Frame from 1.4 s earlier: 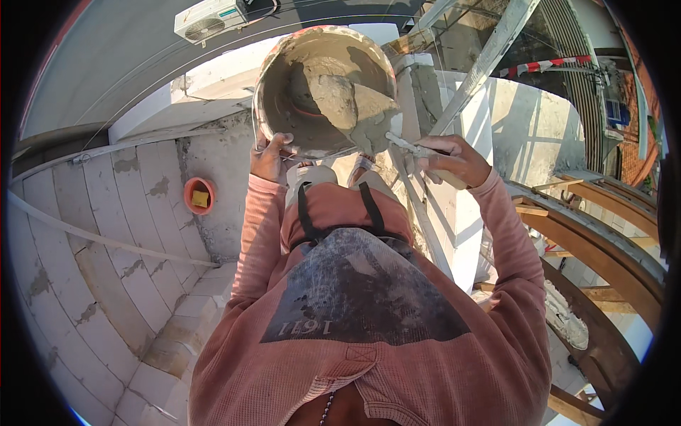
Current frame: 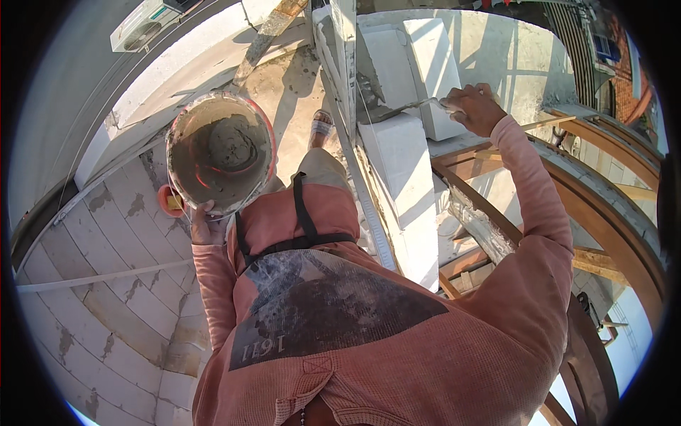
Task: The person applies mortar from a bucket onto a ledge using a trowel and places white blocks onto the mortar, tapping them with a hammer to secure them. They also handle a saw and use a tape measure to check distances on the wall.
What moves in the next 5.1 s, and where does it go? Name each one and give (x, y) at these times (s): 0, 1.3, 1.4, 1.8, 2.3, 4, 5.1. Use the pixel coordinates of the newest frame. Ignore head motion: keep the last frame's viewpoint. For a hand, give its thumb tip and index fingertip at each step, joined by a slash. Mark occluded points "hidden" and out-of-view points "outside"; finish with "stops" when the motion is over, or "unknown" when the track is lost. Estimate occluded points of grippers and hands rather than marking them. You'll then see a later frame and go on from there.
orange mortar bucket: (221, 152) (226, 130) (228, 129) (232, 125) (237, 119) (223, 182) (224, 185)
wooden-handled trowel: (428, 103) (459, 173) (480, 189) (270, 128) (239, 157) (389, 34) (407, 37)
left hand: (207, 200)/(202, 188) (201, 168)/(199, 163) (202, 167)/(199, 158) (201, 159)/(200, 144) (206, 155)/(205, 142) (211, 231)/(203, 216) (215, 233)/(208, 219)
right hand: (457, 114)/(445, 102) (476, 176)/(479, 187) (489, 201)/(498, 210) (282, 155)/(299, 141) (248, 177)/(263, 157) (397, 44)/(395, 33) (413, 51)/(414, 39)

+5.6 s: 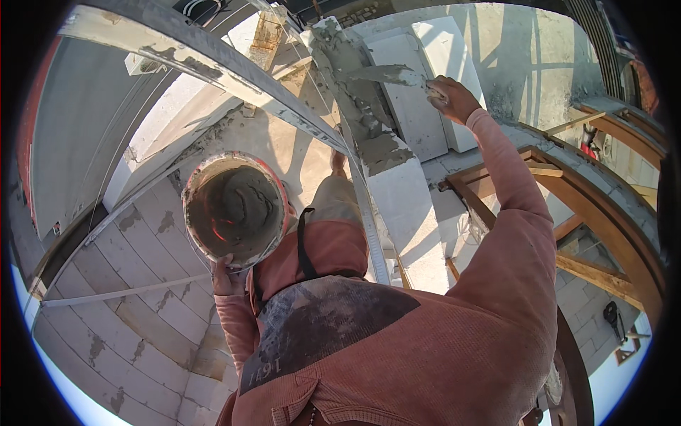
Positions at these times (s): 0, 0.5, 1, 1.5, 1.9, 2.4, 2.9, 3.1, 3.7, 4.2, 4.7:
orange mortar bucket: (235, 209) (232, 215) (230, 210) (234, 168) (249, 175) (281, 231) (303, 213) (300, 205) stops
wooden-handled trowel: (415, 81) (398, 123) (442, 111) (416, 141) (382, 179) (286, 197) stops
white cut concrete block: hidden hidden hidden hidden (338, 248) (338, 248) (338, 248) (338, 248) (338, 248) (334, 250) (336, 277)
left hand: (224, 254)/(223, 240) (219, 259)/(215, 245) (217, 253)/(216, 241) (211, 191)/(210, 183) (220, 171)/(220, 158) (255, 205)/(257, 195) (285, 195)/(288, 185) (282, 188)/(284, 180) (350, 204)/(356, 191) (357, 223)/(362, 213) (323, 243)/(341, 226)
right hand: (434, 95)/(428, 79) (411, 118)/(403, 109) (450, 114)/(447, 100) (525, 85)/(531, 84) (292, 312)/(306, 301) (280, 293)/(286, 291) (288, 259)/(284, 254) (312, 249)/(309, 240) (323, 245)/(321, 227) (321, 246)/(321, 230) (330, 276)/(318, 263)

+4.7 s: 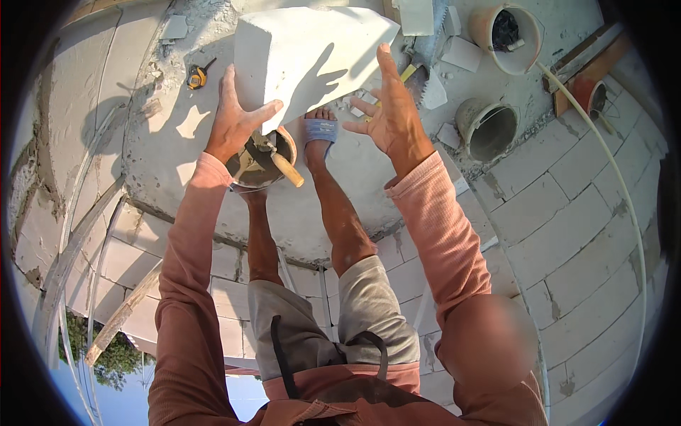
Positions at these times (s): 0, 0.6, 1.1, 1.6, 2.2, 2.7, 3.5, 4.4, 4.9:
white cut concrete block: (306, 62) (338, 150) outside hidden hidden hidden (75, 376) (74, 373) hidden
left hand: (278, 100)/(232, 65) (350, 182)/(331, 140) (273, 284)/(294, 231) outside unknown
right hand: (390, 49)/(385, 71) (374, 107)/(381, 110) (369, 422)/(443, 366) unknown

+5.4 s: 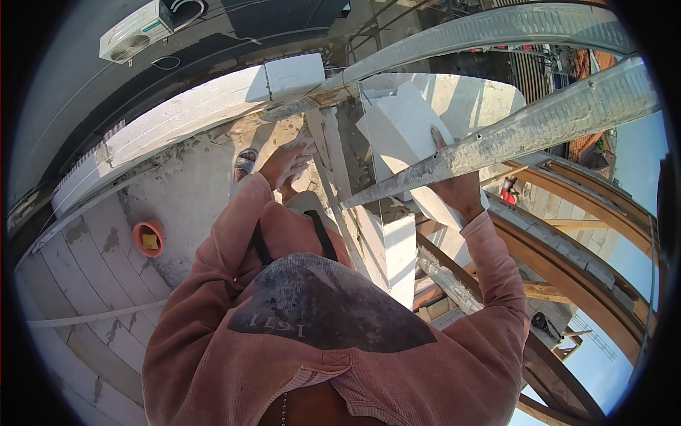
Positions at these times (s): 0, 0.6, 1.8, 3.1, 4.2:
white cut concrete block: (417, 144) (471, 208) (230, 284) (221, 259) (288, 182)
left hand: (305, 139)/(308, 139) (270, 169)/(268, 170) (174, 242)/(184, 211) (219, 222)/(219, 229) (292, 150)/(307, 163)
right hand: (421, 173)/(437, 133) (479, 225)/(515, 185) (215, 293)/(242, 286) (210, 274)/(239, 281) (272, 234)/(318, 203)

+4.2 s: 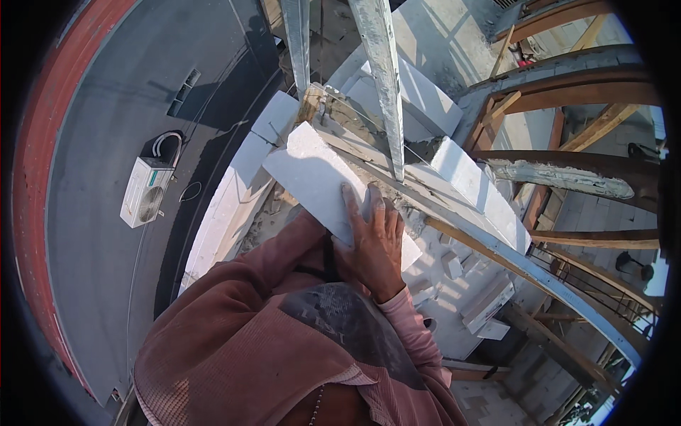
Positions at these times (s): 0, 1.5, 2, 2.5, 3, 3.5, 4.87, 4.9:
white cut concrete block: (332, 192) (351, 203) (361, 235) (365, 257) (452, 286) (499, 166) (381, 83) (381, 82)
left hand: (321, 169)/(342, 169) (332, 186)/(352, 185) (345, 211)/(364, 208) (340, 231)/(360, 226) (388, 222)/(432, 227) (420, 167)/(439, 194) (350, 105)/(354, 104) (349, 105)/(352, 103)
right hand: (340, 235)/(352, 185) (350, 260)/(398, 204) (363, 297)/(405, 249) (361, 313)/(398, 274) (441, 326)/(501, 286) (519, 195)/(543, 122) (404, 100)/(379, 54) (402, 100)/(378, 54)

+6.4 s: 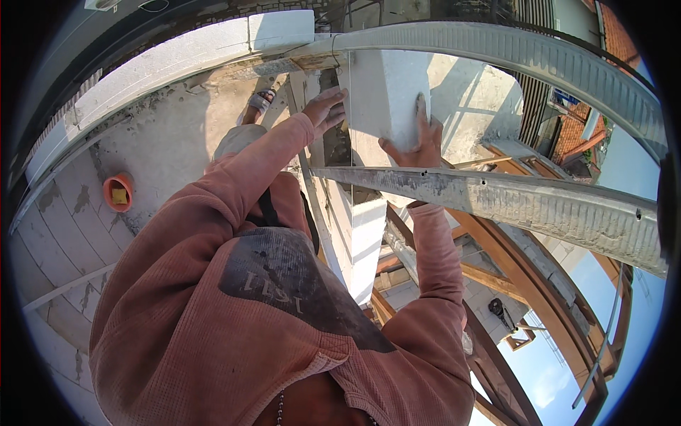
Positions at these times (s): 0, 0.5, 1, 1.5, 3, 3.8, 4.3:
white cut concrete block: (389, 106) (390, 105) (390, 107) (390, 105) (420, 129) (461, 202) (439, 314)
left hand: (344, 91)/(345, 85) (345, 89)/(345, 86) (346, 89)/(346, 87) (345, 90)/(346, 85) (337, 105)/(344, 106) (285, 127)/(283, 137) (426, 263)/(442, 262)
right hand: (386, 140)/(424, 96) (385, 140)/(423, 96) (386, 140)/(423, 96) (386, 139)/(421, 95) (430, 163)/(461, 120) (460, 224)/(500, 190) (429, 373)/(488, 340)

